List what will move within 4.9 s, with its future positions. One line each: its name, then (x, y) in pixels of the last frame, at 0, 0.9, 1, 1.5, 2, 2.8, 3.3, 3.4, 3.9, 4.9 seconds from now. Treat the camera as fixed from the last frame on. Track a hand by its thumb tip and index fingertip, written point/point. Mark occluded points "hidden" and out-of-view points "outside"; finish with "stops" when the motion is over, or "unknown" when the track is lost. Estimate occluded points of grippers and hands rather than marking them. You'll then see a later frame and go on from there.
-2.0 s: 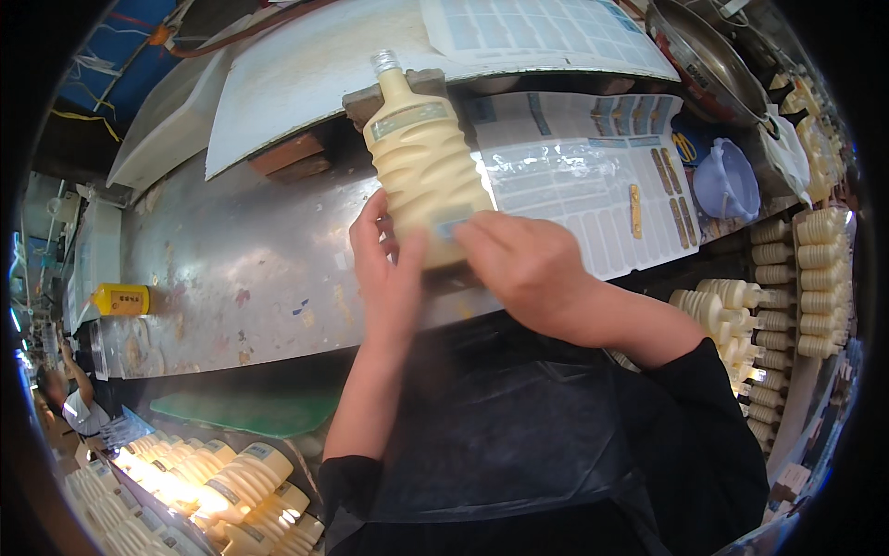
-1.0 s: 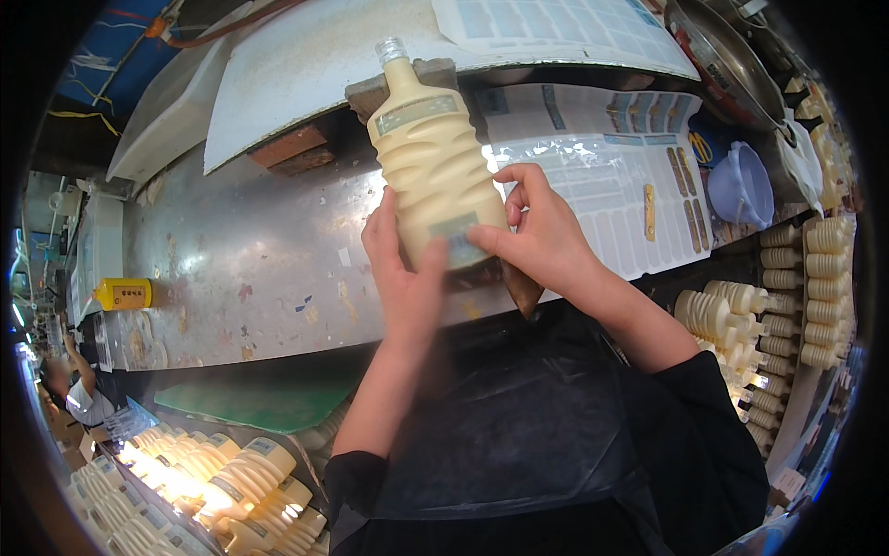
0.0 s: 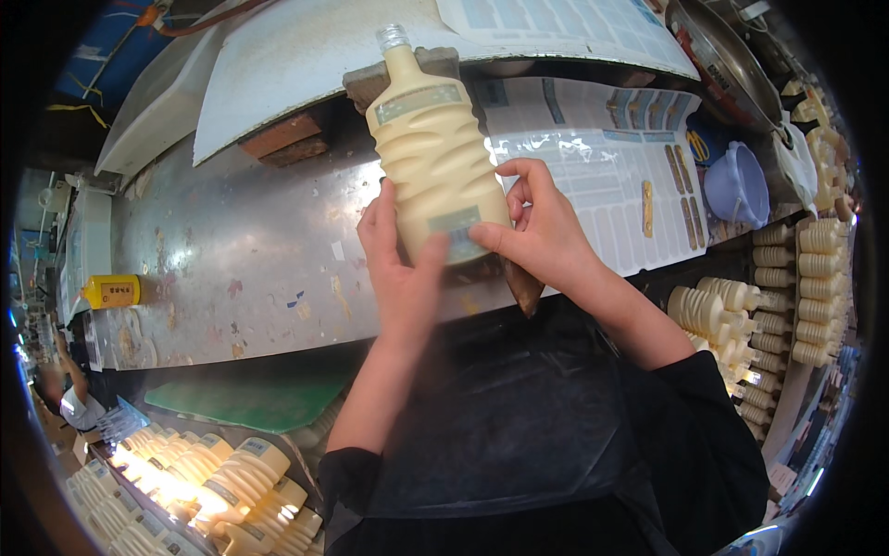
brown squeegee card: (522, 285) (467, 213) (476, 177) (482, 200) (488, 225) (477, 226) (495, 216) (499, 214) (515, 206) (447, 140)
left hand: (441, 239)/(385, 181) (460, 238)/(388, 180) (452, 237)/(389, 182) (376, 217)/(389, 183) (375, 221)/(381, 187) (433, 225)/(387, 183) (373, 217)/(383, 187) (368, 219)/(384, 189) (457, 254)/(392, 193) (445, 257)/(392, 204)
right hand: (477, 233)/(502, 174) (485, 196)/(476, 165) (489, 198)/(479, 172) (445, 303)/(437, 291) (468, 245)/(461, 221) (506, 229)/(497, 219) (435, 313)/(420, 303) (439, 291)/(419, 274) (523, 196)/(535, 171) (457, 135)/(454, 113)

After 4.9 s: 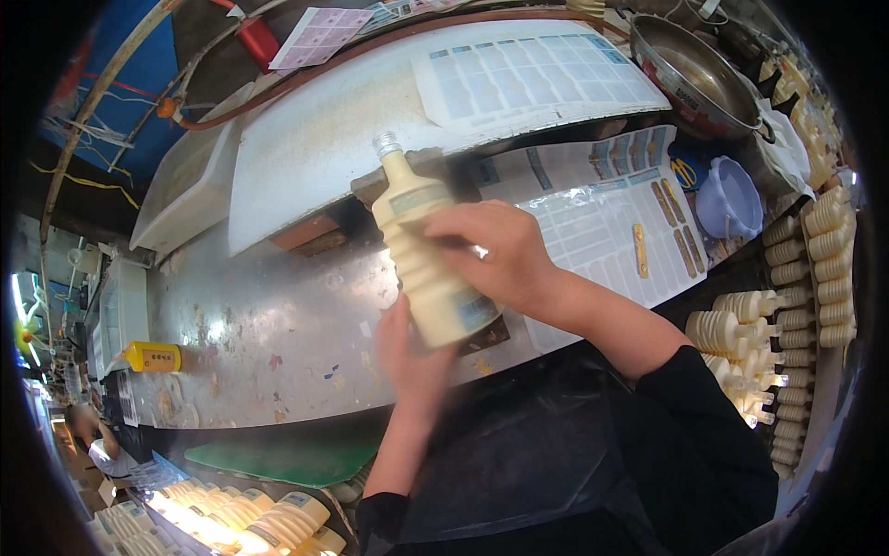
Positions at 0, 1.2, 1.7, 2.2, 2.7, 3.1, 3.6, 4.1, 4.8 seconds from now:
brown squeegee card: (442, 234) hidden hidden hidden (608, 362) (532, 316) (492, 249) (481, 256) (490, 255)
gold strip label: (640, 250) (640, 250) (639, 250) (640, 284) (551, 283) (450, 255) (420, 201) (416, 205) (417, 209)
left hand: (457, 328)/(405, 288) (465, 326)/(461, 295) (505, 319)/(512, 303) (547, 318)/(556, 306) (533, 292)/(537, 274) (435, 257)/(436, 257) (387, 213)/(383, 222) (390, 202)/(382, 197) (392, 208)/(381, 200)
right hand: (450, 228)/(445, 210) (638, 303)/(634, 291) (641, 301)/(638, 278) (639, 316)/(636, 300) (573, 306)/(541, 280) (479, 267)/(469, 258) (445, 193)/(452, 199) (437, 199)/(452, 200) (435, 198)/(439, 189)

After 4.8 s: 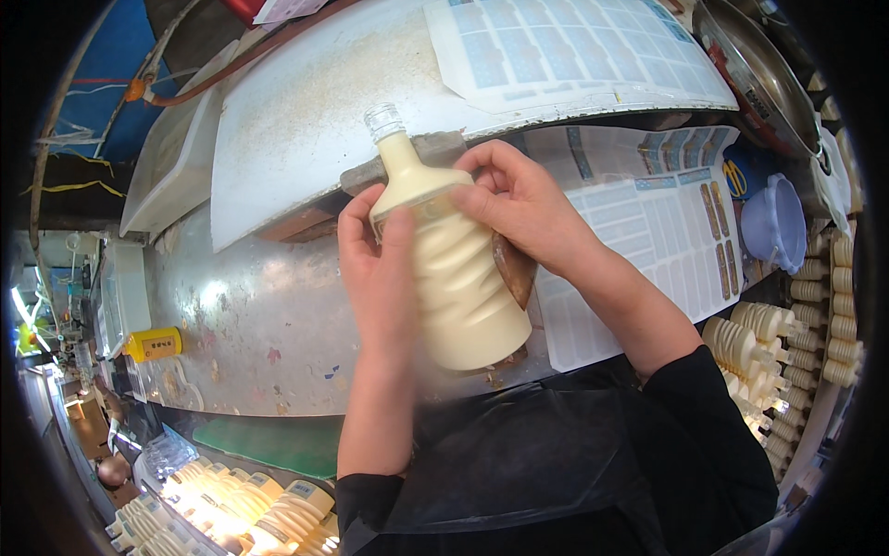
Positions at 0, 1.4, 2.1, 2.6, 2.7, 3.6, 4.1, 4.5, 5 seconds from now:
brown squeegee card: (515, 270) (519, 267) (521, 261) (518, 263) (518, 263) (502, 163) (531, 209) (522, 240) (508, 265)
right hand: (451, 195)/(457, 178) (455, 190)/(455, 177) (456, 184)/(455, 175) (454, 189)/(455, 178) (454, 188)/(455, 178) (511, 167)/(507, 137) (528, 168)/(510, 155) (459, 173)/(449, 176) (458, 196)/(460, 174)

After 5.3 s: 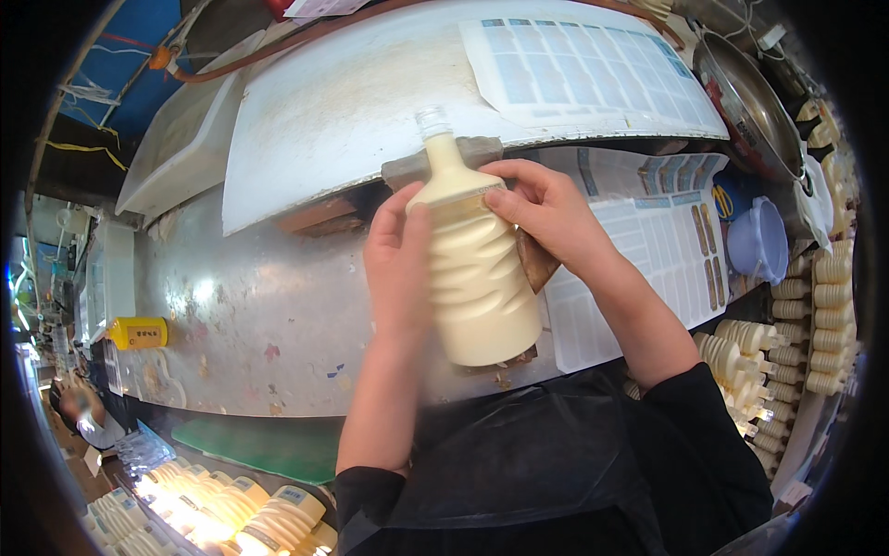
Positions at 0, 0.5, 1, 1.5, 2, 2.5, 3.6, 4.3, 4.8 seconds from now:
brown squeegee card: (536, 260) (541, 261) (545, 254) (542, 258) (486, 151) (513, 161) (442, 161) (479, 137) (502, 152)
left hand: (415, 205)/(421, 186) (408, 206)/(421, 188) (391, 207)/(424, 190) (425, 208)/(428, 194) (398, 201)/(412, 187) (426, 205)/(420, 194) (405, 206)/(434, 190) (430, 215)/(405, 191) (499, 283)/(420, 210)
right hand: (489, 196)/(483, 179) (492, 199)/(486, 180) (498, 193)/(491, 175) (495, 196)/(487, 177) (494, 147)/(501, 109) (522, 157)/(524, 131) (447, 179)/(441, 121) (493, 135)/(481, 96) (515, 151)/(512, 119)

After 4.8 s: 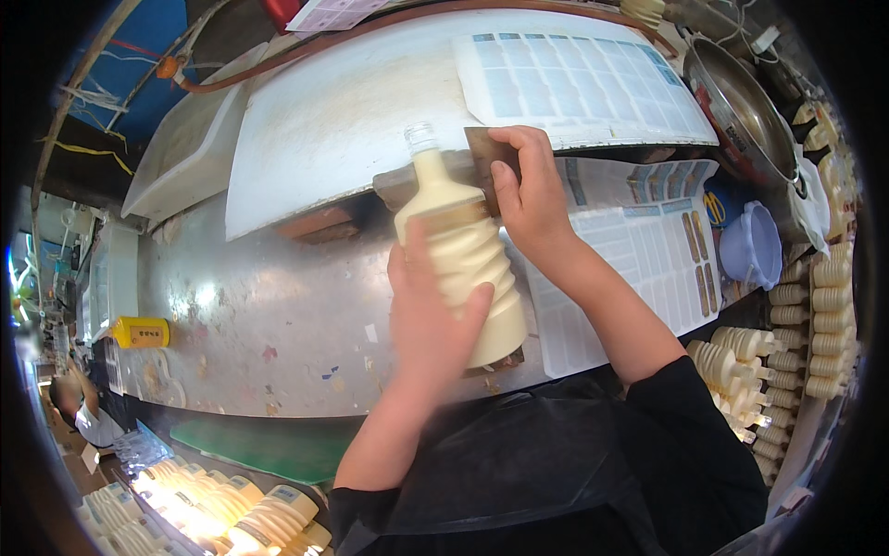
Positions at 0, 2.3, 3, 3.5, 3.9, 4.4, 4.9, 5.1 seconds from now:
brown squeegee card: (488, 164) (482, 162) (488, 182) (436, 223) (469, 208) (504, 193) (466, 243) (459, 230)
left hand: (484, 289)/(410, 219) (500, 289)/(423, 215) (481, 294)/(399, 220) (488, 277)/(407, 225) (478, 290)/(439, 248) (484, 288)/(409, 216) (482, 284)/(394, 222) (482, 280)/(398, 225)
right hand: (500, 163)/(498, 133) (495, 160)/(490, 130) (504, 186)/(504, 150) (440, 273)/(432, 261) (396, 282)/(395, 282) (509, 194)/(511, 164) (491, 256)/(483, 242) (464, 261)/(451, 248)

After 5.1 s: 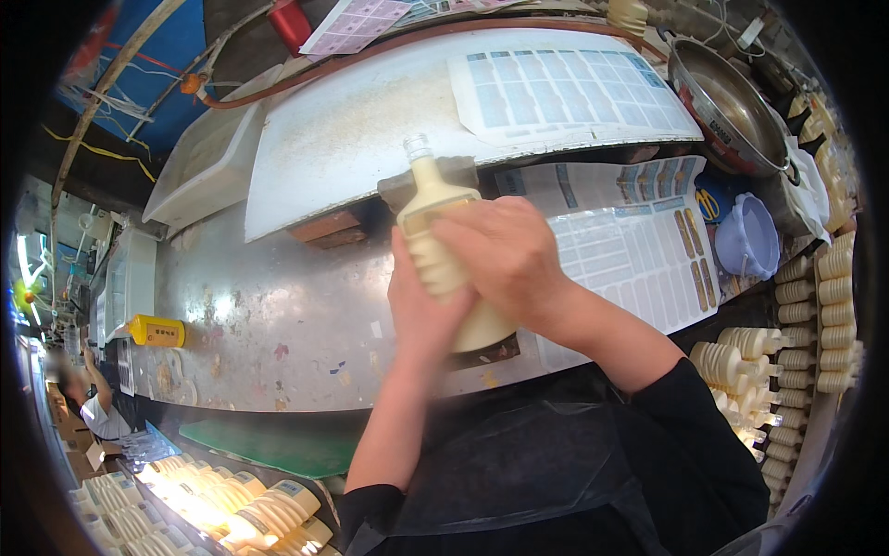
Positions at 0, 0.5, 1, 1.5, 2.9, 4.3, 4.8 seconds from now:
brown squeegee card: (453, 224) (439, 197) (425, 171) (485, 160) (645, 135) (653, 203) (631, 260)
blue barcode label: hidden hidden hidden hidden (652, 85) (637, 121) (636, 122)
left hand: (477, 273)/(401, 225) (466, 276)/(432, 245) (478, 286)/(421, 222) (474, 284)/(405, 221) (476, 306)/(404, 255) (468, 306)/(403, 255) (461, 304)/(398, 255)
right hand: (457, 251)/(443, 237) (404, 286)/(401, 279) (446, 168)/(437, 128) (495, 161)/(496, 126) (649, 93)/(652, 93) (654, 154)/(646, 125) (637, 220)/(634, 207)

